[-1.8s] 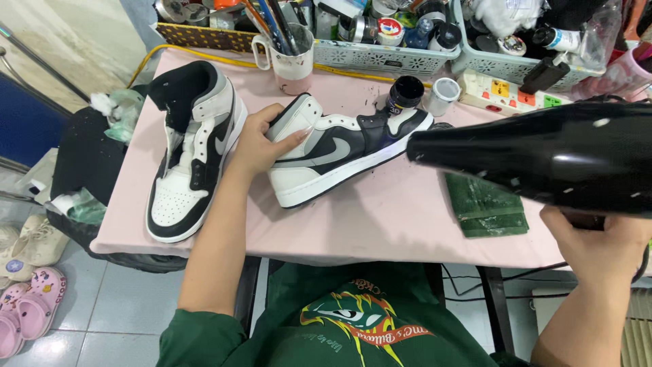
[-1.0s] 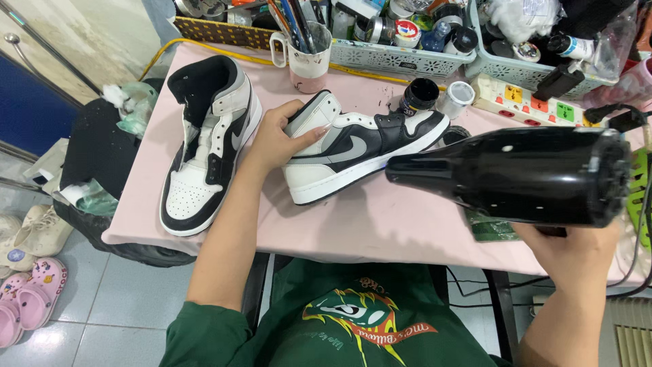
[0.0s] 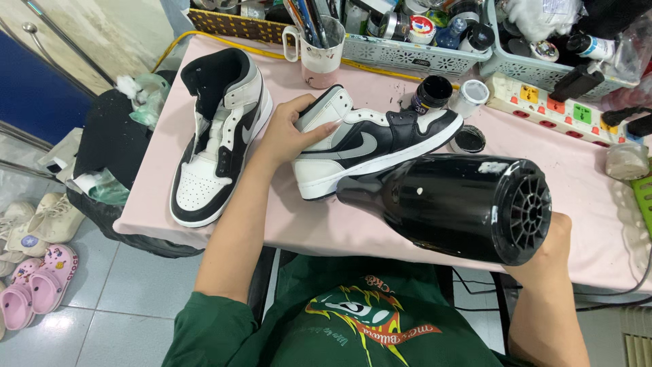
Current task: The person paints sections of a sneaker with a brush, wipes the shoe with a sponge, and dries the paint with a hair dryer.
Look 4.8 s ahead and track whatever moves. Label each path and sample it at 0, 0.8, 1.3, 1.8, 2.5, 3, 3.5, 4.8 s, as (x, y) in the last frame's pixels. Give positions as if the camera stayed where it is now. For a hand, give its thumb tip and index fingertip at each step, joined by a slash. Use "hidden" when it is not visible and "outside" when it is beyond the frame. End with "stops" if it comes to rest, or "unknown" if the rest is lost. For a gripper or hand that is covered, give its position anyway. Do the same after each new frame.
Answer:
black, white and grey high-top sneaker: (369, 141) (367, 140) (367, 140) (363, 132) (365, 130) (372, 149) stops
black hair dryer: (458, 206) (558, 195) (565, 187) (592, 183) (596, 201) (568, 232) (581, 225) (600, 221)
left hand: (335, 129)/(330, 113) (335, 127)/(330, 111) (334, 127)/(328, 111) (324, 119)/(316, 105) (322, 123)/(308, 110) (341, 145)/(331, 130) (335, 152)/(323, 138) (338, 172)/(325, 154)
right hand: (504, 223)/(505, 232) (549, 231)/(583, 215) (575, 230)/(593, 229) (601, 235)/(608, 244) (567, 224)/(613, 214) (517, 235)/(594, 214) (537, 235)/(593, 220) (571, 244)/(597, 240)

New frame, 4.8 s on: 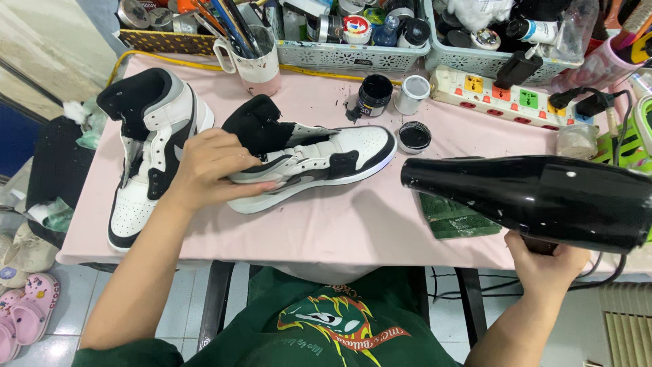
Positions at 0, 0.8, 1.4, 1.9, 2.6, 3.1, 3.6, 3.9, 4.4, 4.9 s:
black, white and grey high-top sneaker: (306, 158) (297, 161) (295, 157) (289, 164) (285, 161) (275, 151) stops
black hair dryer: (540, 202) (506, 201) (520, 193) (516, 212) (499, 205) (465, 197) (440, 236) (398, 277) (385, 283) (467, 136)
left hand: (270, 182)/(253, 165) (259, 156)/(238, 132) (244, 149)/(235, 136) (285, 100)/(317, 95) (314, 128)/(301, 115) (281, 110)/(283, 103) (285, 114)/(287, 107) (285, 113)/(288, 107) (283, 111)/(284, 106) (274, 108)/(282, 102)
right hand: (516, 226)/(538, 220) (489, 228)/(505, 225) (505, 224)/(522, 222) (499, 243)/(514, 237) (483, 241)/(495, 238) (452, 231)/(468, 220) (425, 248)/(457, 214) (407, 256)/(423, 237) (397, 257)/(404, 241) (458, 185)/(474, 175)

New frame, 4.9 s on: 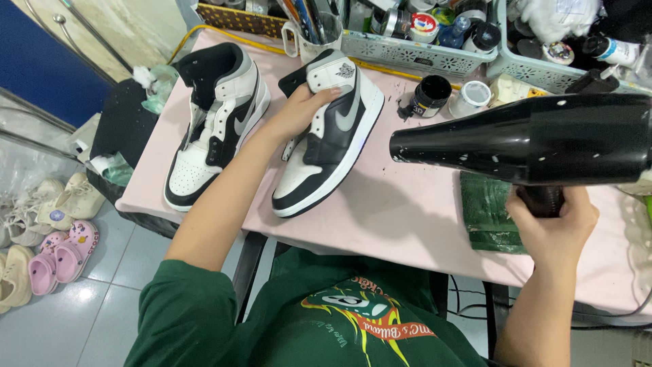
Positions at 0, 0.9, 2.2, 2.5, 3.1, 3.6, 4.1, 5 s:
black, white and grey high-top sneaker: (328, 135) (347, 133) (339, 151) (332, 153) (339, 137) (335, 144) (331, 142) (337, 132)
black hair dryer: (535, 143) (564, 190) (555, 234) (553, 244) (547, 251) (587, 183) (587, 183) (522, 217)
left hand: (337, 92)/(344, 88) (340, 115)/(347, 97) (335, 143)/(345, 121) (348, 116)/(350, 104) (354, 90)/(347, 83) (341, 128)/(348, 114) (339, 129)/(343, 116) (336, 84)/(342, 69)
right hand: (516, 192)/(536, 184) (566, 224)/(591, 222) (537, 238)/(582, 214) (528, 245)/(581, 224) (523, 243)/(585, 219) (550, 205)/(603, 193) (553, 206)/(587, 197) (489, 233)/(531, 203)

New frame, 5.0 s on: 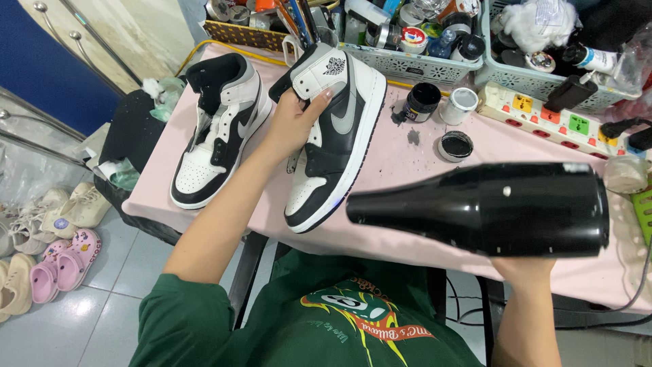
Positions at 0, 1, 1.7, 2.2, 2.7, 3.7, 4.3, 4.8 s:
black, white and grey high-top sneaker: (331, 138) (324, 140) (334, 151) (328, 153) (326, 148) (334, 144) (354, 140) (352, 153)
black hair dryer: (499, 210) (554, 162) (566, 142) (590, 145) (563, 155) (531, 155) stops
left hand: (330, 94)/(335, 81) (333, 117)/(333, 102) (333, 77)/(330, 69) (334, 96)/(324, 72) (310, 91)/(312, 69) (326, 113)/(328, 72) (300, 87)/(287, 51) (286, 124)/(287, 95)
right hand: (474, 230)/(511, 200) (528, 192)/(550, 194) (551, 188)/(567, 195) (567, 187)/(593, 187) (566, 176)/(593, 169) (316, 140)/(360, 125) (371, 137)/(368, 127) (374, 146)/(368, 133)

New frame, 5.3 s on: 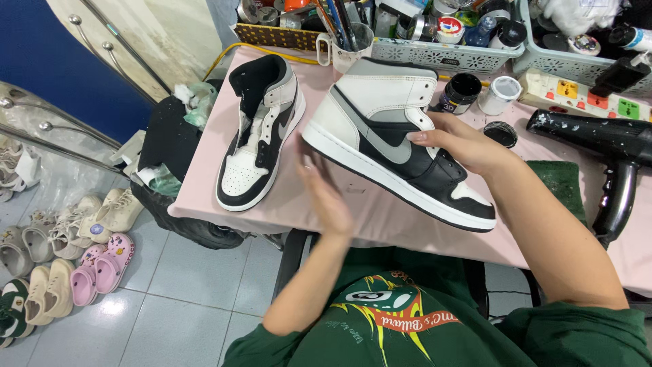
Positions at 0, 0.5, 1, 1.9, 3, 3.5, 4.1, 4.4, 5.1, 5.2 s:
black, white and grey high-top sneaker: (395, 146) (386, 141) (388, 139) (368, 120) (348, 134) (355, 137) stops
black, white and grey high-top sneaker: (259, 133) (259, 133) (259, 133) (259, 133) (270, 131) stops
black paint jar: (459, 94) (459, 94) (459, 94) (459, 94) (459, 94) (459, 94) (459, 94) (464, 92) (489, 118) (487, 116)
white jar lid with black paint inside: (499, 135) (499, 135) (499, 135) (499, 135) (499, 135) (499, 135) (516, 132) (545, 120) (543, 93) (549, 88)
left hand: (309, 171)/(299, 140) (376, 173)/(345, 153) (385, 175)/(347, 150) (240, 105)/(207, 80) (254, 99)/(250, 105) (360, 131)/(344, 89) (484, 121)/(451, 75) (487, 105)/(451, 68) (511, 129)/(500, 80) (511, 135)/(495, 81)
right hand: (416, 138)/(407, 122) (403, 134)/(394, 120) (406, 131)/(397, 119) (355, 113)/(391, 111) (366, 106)/(375, 112) (497, 137)/(532, 115) (502, 147)/(542, 103) (530, 141)/(571, 90) (544, 118)/(536, 68) (553, 115)/(546, 63)

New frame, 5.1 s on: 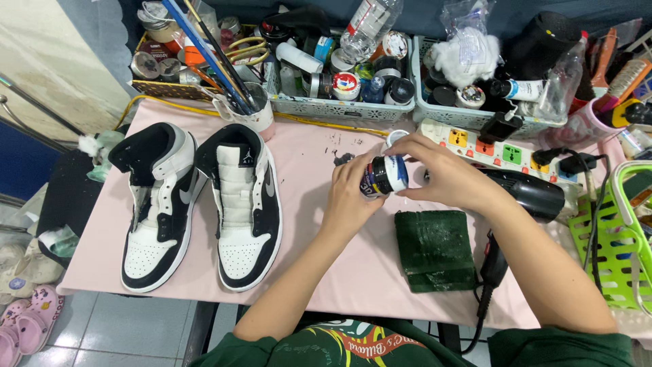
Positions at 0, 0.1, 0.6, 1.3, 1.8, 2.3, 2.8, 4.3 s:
white jar lid with black paint inside: (397, 173) (398, 173) (388, 179) (400, 182) (403, 177) (398, 185) (381, 177) (285, 73)
left hand: (387, 196)/(368, 153) (384, 205)/(363, 154) (354, 179)/(357, 166) (372, 173)/(372, 165) (374, 167)/(376, 164) (364, 158)/(375, 162) (348, 157)/(359, 158) (109, 156)/(107, 132)
right hand: (402, 196)/(389, 149) (404, 197)/(392, 148) (391, 207)/(384, 157) (394, 181)/(395, 170) (398, 187)/(405, 158) (397, 173)/(396, 139) (370, 188)/(372, 152) (269, 83)/(281, 58)

